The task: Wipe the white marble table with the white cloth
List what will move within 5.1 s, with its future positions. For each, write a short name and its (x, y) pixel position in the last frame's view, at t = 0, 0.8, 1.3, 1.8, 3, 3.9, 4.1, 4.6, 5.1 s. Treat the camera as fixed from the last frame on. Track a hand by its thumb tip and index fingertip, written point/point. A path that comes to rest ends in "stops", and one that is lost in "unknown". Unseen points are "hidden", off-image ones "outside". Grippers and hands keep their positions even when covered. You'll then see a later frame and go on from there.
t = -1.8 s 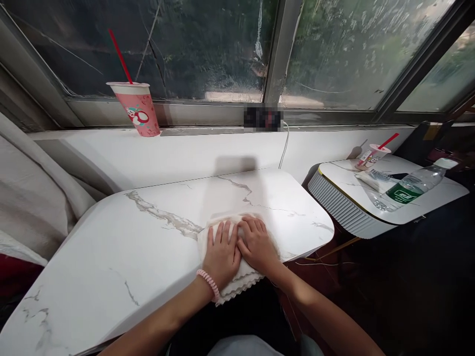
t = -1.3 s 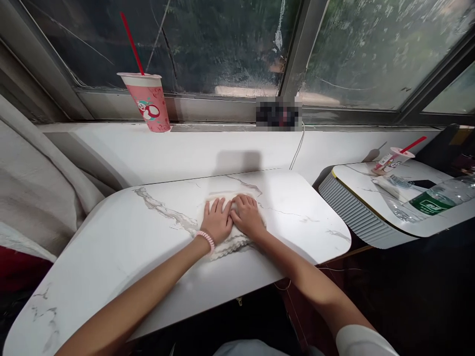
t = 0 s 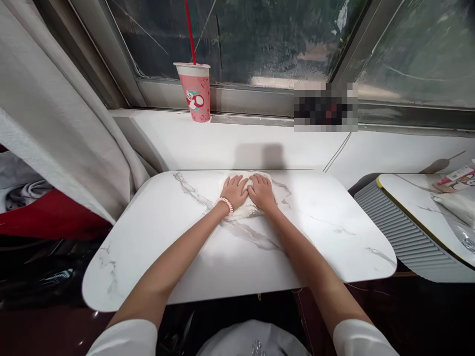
white cloth: (247, 197) (233, 251) (227, 200) (226, 185) (198, 263) (177, 222) (183, 203) (173, 186) (161, 207)
left hand: (246, 191)/(248, 182) (234, 241)/(239, 223) (224, 192)/(228, 183) (225, 177)/(228, 171) (196, 255)/(205, 235) (172, 210)/(181, 200) (179, 192)/(187, 185) (169, 178)/(175, 173) (158, 200)/(167, 191)
right hand: (251, 187)/(249, 181) (239, 236)/(239, 219) (230, 190)/(227, 184) (230, 175)/(227, 171) (201, 253)/(205, 231) (176, 213)/(181, 199) (183, 195)/(188, 184) (172, 180)/(176, 172) (161, 201)/(168, 189)

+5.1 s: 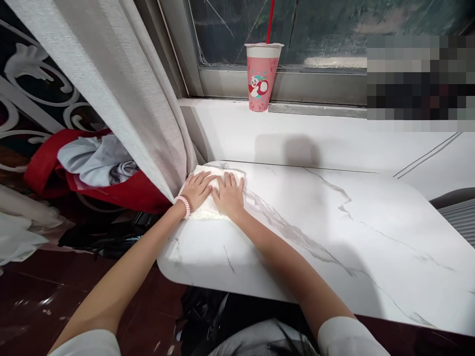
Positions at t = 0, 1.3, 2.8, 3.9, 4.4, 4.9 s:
white cloth: (212, 193) (213, 207) (241, 228) (271, 235) (270, 181) (289, 185)
left hand: (210, 186)/(215, 178) (213, 194)/(217, 185) (239, 217)/(242, 204) (270, 221)/(273, 208) (269, 172)/(271, 167) (287, 178)/(288, 171)
right hand: (213, 188)/(218, 176) (216, 198)/(219, 185) (246, 222)/(247, 204) (276, 227)/(274, 208) (275, 176)/(272, 166) (294, 182)/(290, 172)

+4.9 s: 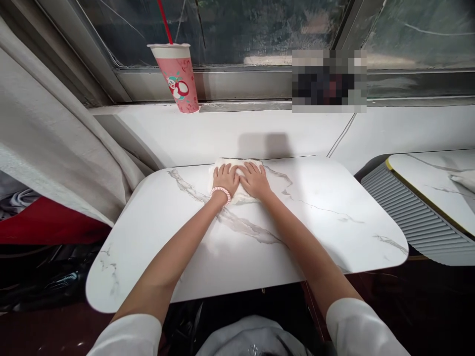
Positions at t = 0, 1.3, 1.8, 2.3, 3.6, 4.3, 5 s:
white cloth: (238, 181) (272, 253) (264, 195) (270, 174) (313, 238) (330, 214) (312, 177)
left hand: (235, 175)/(237, 168) (275, 242)/(270, 220) (263, 185)/(260, 175) (269, 167)/(266, 160) (314, 234)/(306, 211) (334, 208)/(324, 192) (319, 169)/(311, 161)
right hand: (241, 177)/(238, 168) (277, 243)/(270, 221) (267, 184)/(263, 175) (272, 167)/(267, 159) (313, 229)/(305, 213) (334, 201)/(325, 194) (320, 165)/(312, 161)

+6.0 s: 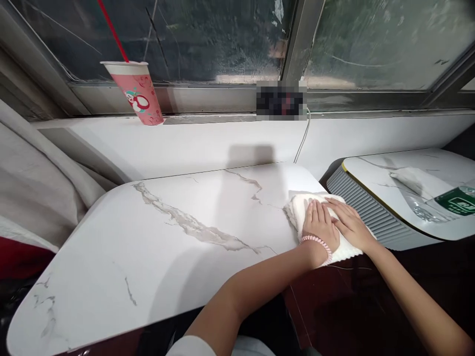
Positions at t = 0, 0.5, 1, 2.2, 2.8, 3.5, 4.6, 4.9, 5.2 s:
white cloth: (328, 228) (311, 236) (283, 197) (254, 204) (240, 256) (224, 202) (202, 262) (176, 292) (168, 250)
left hand: (335, 223)/(323, 204) (318, 234)/(307, 213) (284, 189)/(275, 176) (253, 194)/(250, 188) (238, 241)/(234, 223) (220, 192)/(220, 183) (197, 249)/(198, 231) (169, 276)/(177, 251) (160, 239)/(167, 223)
right hand: (331, 217)/(321, 204) (313, 224)/(303, 211) (286, 185)/(281, 179) (258, 194)/(252, 187) (243, 238)/(238, 223) (226, 190)/(223, 184) (203, 247)/(201, 229) (180, 276)/(176, 253) (166, 242)/(166, 225)

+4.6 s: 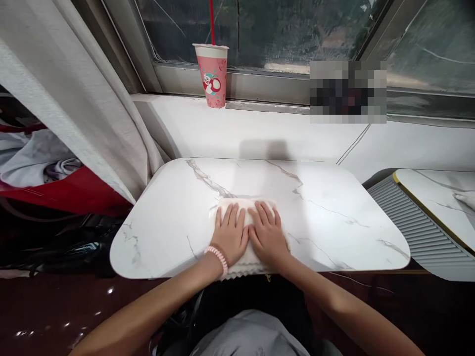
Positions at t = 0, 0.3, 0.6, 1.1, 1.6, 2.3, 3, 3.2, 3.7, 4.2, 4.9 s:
white cloth: (247, 238) (227, 257) (217, 222) (215, 172) (207, 171) (162, 250) (177, 183) (180, 173) (177, 183) (172, 250) (208, 186)
left hand: (245, 226)/(243, 211) (223, 243)/(227, 224) (213, 211)/(215, 199) (214, 163)/(217, 159) (203, 164)/(205, 159) (161, 233)/(166, 217) (176, 173)/(181, 168) (179, 165)/(183, 161) (175, 174)/(179, 169) (168, 233)/(172, 217) (203, 176)/(205, 169)
right hand: (250, 225)/(247, 210) (231, 245)/(227, 225) (217, 214)/(216, 200) (219, 165)/(217, 159) (206, 166)/(206, 160) (164, 240)/(167, 218) (177, 177)/(179, 169) (180, 168)/(182, 162) (177, 177)/(180, 169) (172, 240)/(171, 221) (208, 178)/(204, 170)

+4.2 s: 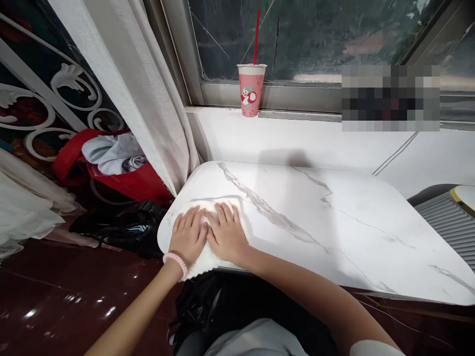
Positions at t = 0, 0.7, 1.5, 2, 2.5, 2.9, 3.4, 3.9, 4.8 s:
white cloth: (206, 238) (236, 186) (251, 180) (261, 236) (277, 230) (278, 190) (283, 177) (286, 202) (302, 208)
left hand: (204, 223)/(206, 209) (233, 176)/(234, 170) (249, 172)/(250, 168) (259, 223)/(258, 210) (276, 216)/(274, 204) (278, 179)/(278, 172) (282, 168)/(282, 163) (286, 192)/(284, 183) (303, 195)/(302, 187)
right hand: (207, 229)/(206, 212) (237, 179)/(234, 171) (255, 175)/(252, 169) (264, 230)/(261, 213) (281, 221)/(276, 206) (283, 182)/(278, 174) (288, 171)/(283, 164) (292, 194)/(288, 183) (308, 199)/(303, 187)

